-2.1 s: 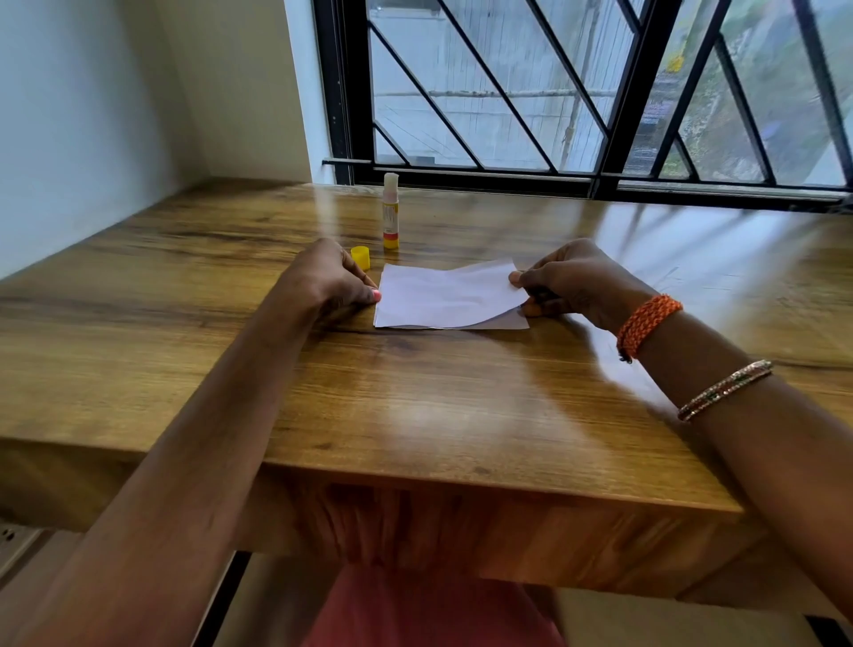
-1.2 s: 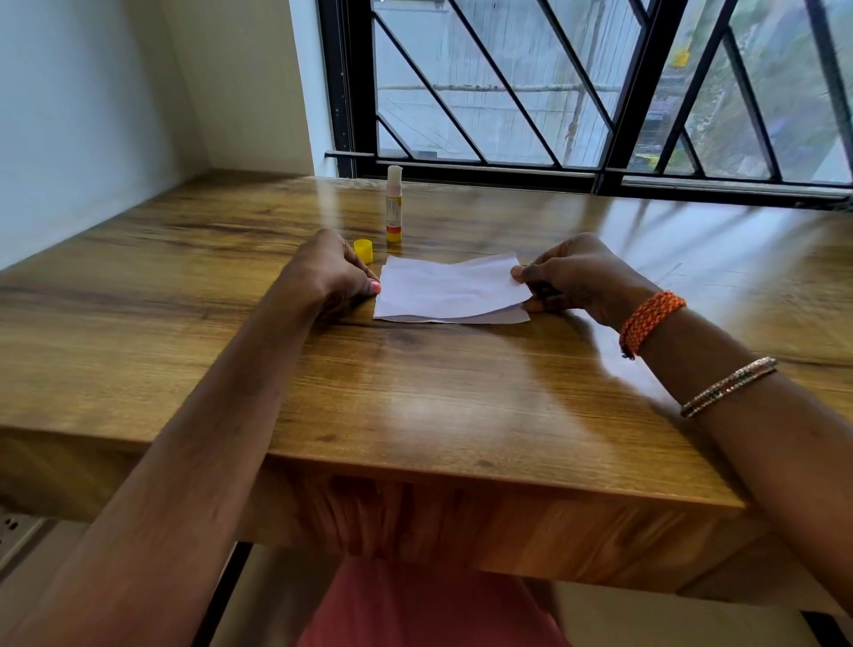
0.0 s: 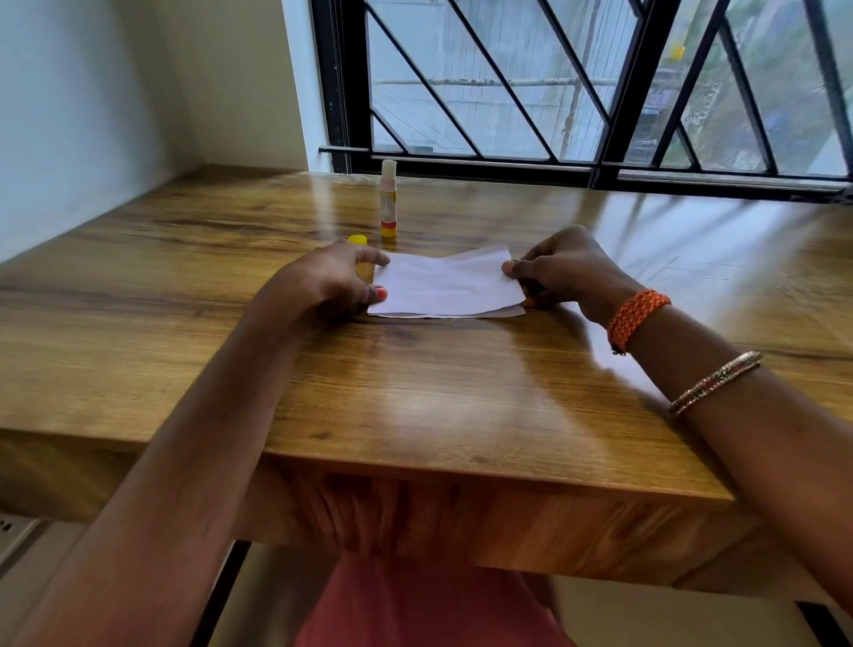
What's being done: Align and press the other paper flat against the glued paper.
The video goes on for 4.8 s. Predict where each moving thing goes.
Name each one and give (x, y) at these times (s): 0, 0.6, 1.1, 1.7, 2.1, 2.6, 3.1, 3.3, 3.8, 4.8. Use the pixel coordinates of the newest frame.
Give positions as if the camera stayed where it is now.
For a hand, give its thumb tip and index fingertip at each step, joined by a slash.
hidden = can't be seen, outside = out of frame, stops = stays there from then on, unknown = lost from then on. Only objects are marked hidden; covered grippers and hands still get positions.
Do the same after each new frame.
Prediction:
white paper sheet: (443, 283) (444, 284) (444, 287) (444, 283) (461, 279) (461, 279) (461, 279) (447, 280) (407, 269) (407, 269)
left hand: (388, 293)/(388, 258) (385, 300)/(387, 260) (386, 301)/(386, 262) (387, 298)/(386, 260) (387, 298)/(385, 261) (363, 298)/(383, 251) (386, 299)/(376, 261) (378, 283)/(366, 235) (479, 276)/(473, 251) (422, 275)/(398, 246)
right hand: (503, 267)/(515, 278) (503, 265)/(513, 274) (473, 266)/(507, 235) (444, 310)/(468, 230) (507, 313)/(528, 241) (376, 282)/(393, 255) (457, 278)/(486, 255) (455, 284)/(486, 254) (469, 287)/(480, 253) (432, 330)/(429, 288)

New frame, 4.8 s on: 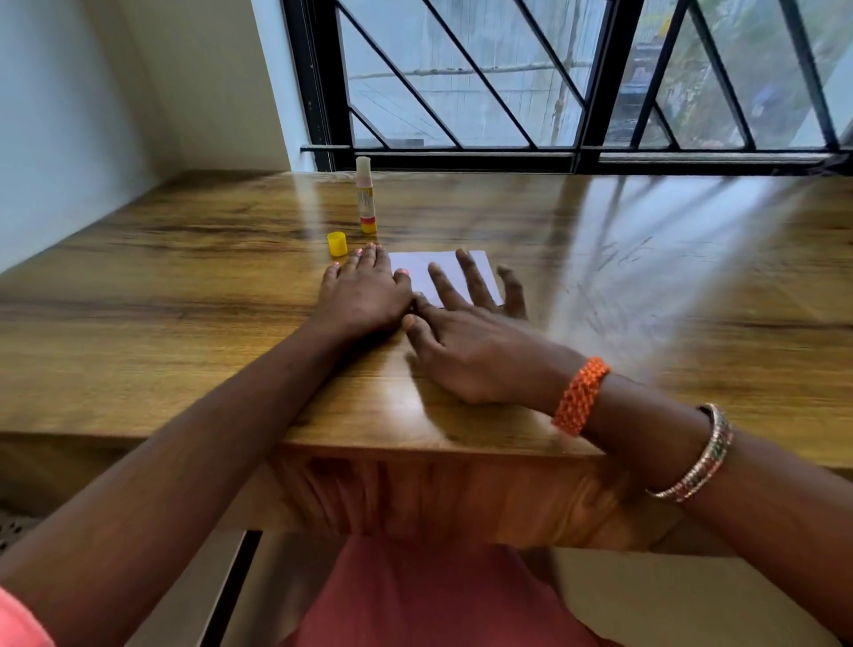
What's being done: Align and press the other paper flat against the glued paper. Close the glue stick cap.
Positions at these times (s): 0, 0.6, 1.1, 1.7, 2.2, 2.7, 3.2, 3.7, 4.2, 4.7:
white paper sheet: (422, 275) (426, 280) (427, 277) (438, 254) (541, 313) (568, 348) stops
glue stick with yellow base: (365, 195) (365, 195) (365, 195) (365, 195) (365, 195) (365, 195) (364, 185) (417, 153) (432, 152) (447, 148)
left hand: (400, 267)/(377, 240) (368, 244)/(356, 238) (375, 229)/(361, 208) (356, 199)/(373, 185) (502, 285)/(503, 261) (482, 292)/(479, 270) (376, 194)/(345, 191) (422, 142)/(421, 159) (440, 142)/(437, 169) (449, 150)/(460, 157)
right hand: (406, 320)/(405, 279) (456, 230)/(451, 239) (369, 231)/(392, 249) (494, 199)/(486, 214) (583, 275)/(628, 176) (600, 294)/(640, 227) (405, 200)/(401, 201) (429, 179)/(444, 183) (465, 182)/(455, 167) (460, 154)/(485, 160)

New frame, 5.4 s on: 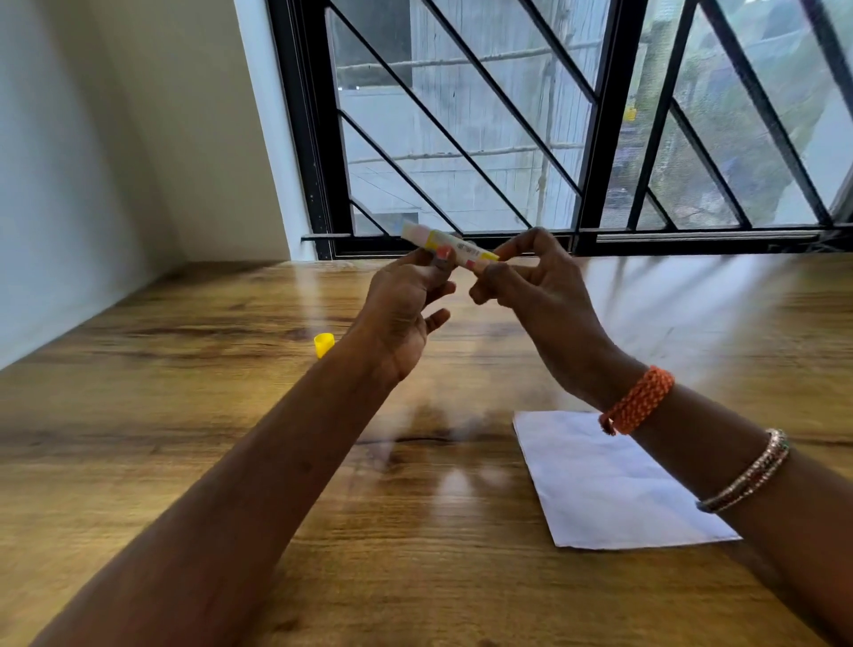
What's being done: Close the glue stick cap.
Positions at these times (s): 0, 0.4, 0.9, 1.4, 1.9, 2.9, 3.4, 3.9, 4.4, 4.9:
glue stick with yellow base: (449, 247) (453, 264) (441, 269) (446, 253) (443, 257) (443, 251) (447, 248) (444, 253) (453, 246) (446, 245)
left hand: (453, 248)/(460, 248) (464, 248)/(470, 274) (458, 245)/(459, 275) (456, 244)/(473, 257) (455, 239)/(470, 251) (452, 254)/(445, 254) (450, 255)/(461, 237) (452, 244)/(454, 261) (462, 250)/(471, 231) (454, 232)/(457, 246)
right hand: (478, 259)/(498, 256) (477, 289)/(486, 280) (488, 284)/(471, 273) (459, 271)/(487, 280) (463, 278)/(488, 275) (460, 284)/(482, 277) (484, 270)/(461, 280) (469, 270)/(486, 271) (498, 239)/(488, 257) (477, 262)/(496, 260)

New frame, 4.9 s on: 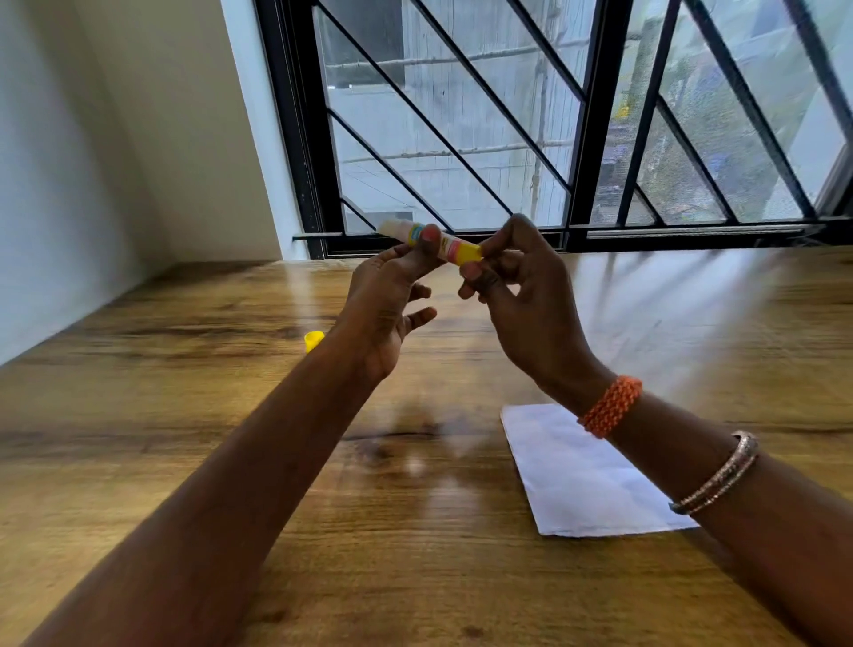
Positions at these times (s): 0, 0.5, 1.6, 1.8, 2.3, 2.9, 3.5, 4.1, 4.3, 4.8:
left hand: (440, 229)/(443, 243) (451, 254)/(448, 244) (456, 244)/(451, 259) (452, 238)/(454, 254) (455, 235)/(483, 226) (429, 230)/(464, 245) (445, 235)/(450, 257) (441, 250)/(455, 251) (429, 234)/(441, 254) (442, 259)/(448, 263)
right hand: (463, 258)/(480, 256) (478, 247)/(463, 270) (452, 262)/(468, 285) (447, 264)/(477, 273) (486, 253)/(460, 297) (446, 276)/(471, 273) (453, 269)/(467, 269) (461, 271)/(477, 272) (448, 269)/(471, 269) (457, 275)/(465, 269)

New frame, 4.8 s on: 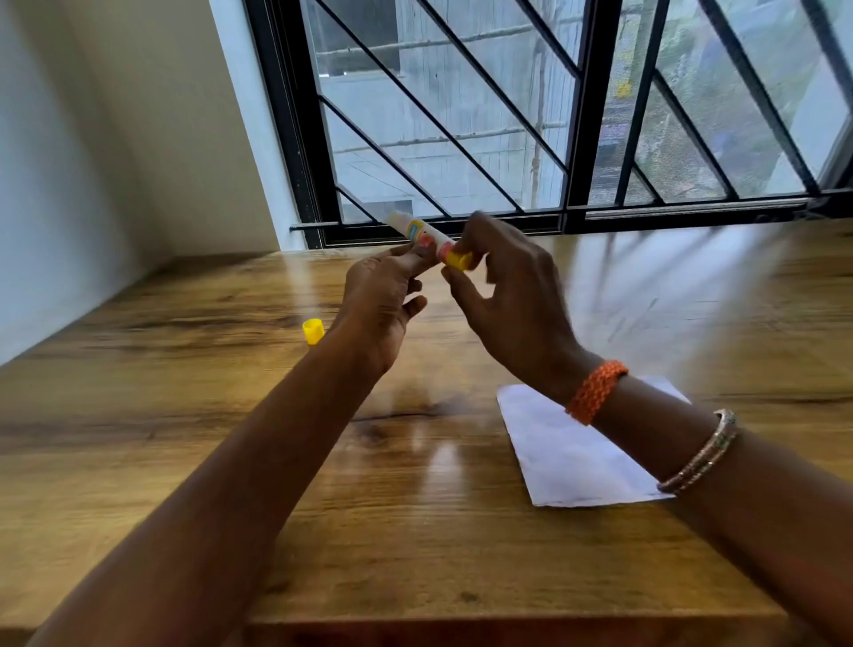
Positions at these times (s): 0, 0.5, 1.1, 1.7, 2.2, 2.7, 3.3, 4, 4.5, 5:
glue stick with yellow base: (429, 240) (435, 241) (425, 244) (404, 249) (408, 249) (417, 259) (413, 258) (420, 261) (413, 261) (422, 246)
left hand: (434, 242)/(441, 246) (436, 242)/(450, 244) (430, 231)/(449, 243) (414, 234)/(379, 215) (421, 237)/(390, 227) (427, 236)/(399, 234) (427, 232)/(394, 239) (421, 231)/(389, 245) (419, 232)/(392, 246) (436, 238)/(411, 219)
right hand: (449, 258)/(456, 251) (450, 244)/(473, 250) (448, 247)/(469, 255) (429, 264)/(454, 251) (431, 265)/(448, 270) (447, 283)/(441, 265) (459, 279)/(440, 271) (453, 284)/(444, 257) (451, 279)/(442, 277) (437, 258)/(451, 264)

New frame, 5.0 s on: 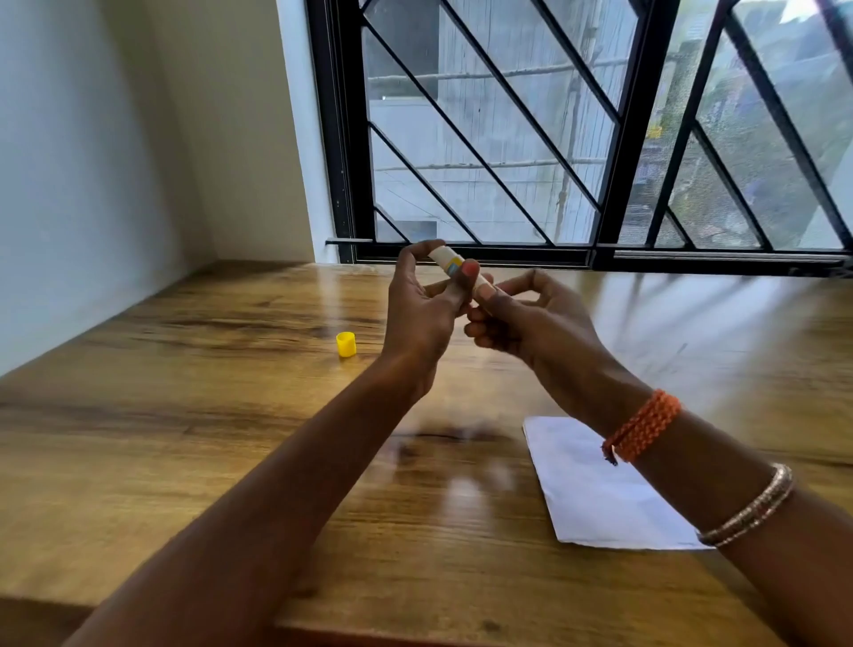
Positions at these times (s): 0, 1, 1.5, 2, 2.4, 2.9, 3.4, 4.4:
left hand: (478, 267)/(455, 247) (470, 262)/(417, 226) (468, 262)/(429, 234) (468, 260)/(441, 237) (470, 266)/(458, 251) (470, 267)/(456, 246) (460, 268)/(444, 243) (458, 264)/(447, 249)
right hand: (478, 286)/(490, 293) (488, 280)/(490, 290) (485, 277)/(494, 288) (471, 294)/(493, 290) (472, 297)/(496, 296) (474, 288)/(498, 285) (483, 275)/(503, 281) (481, 277)/(487, 285)

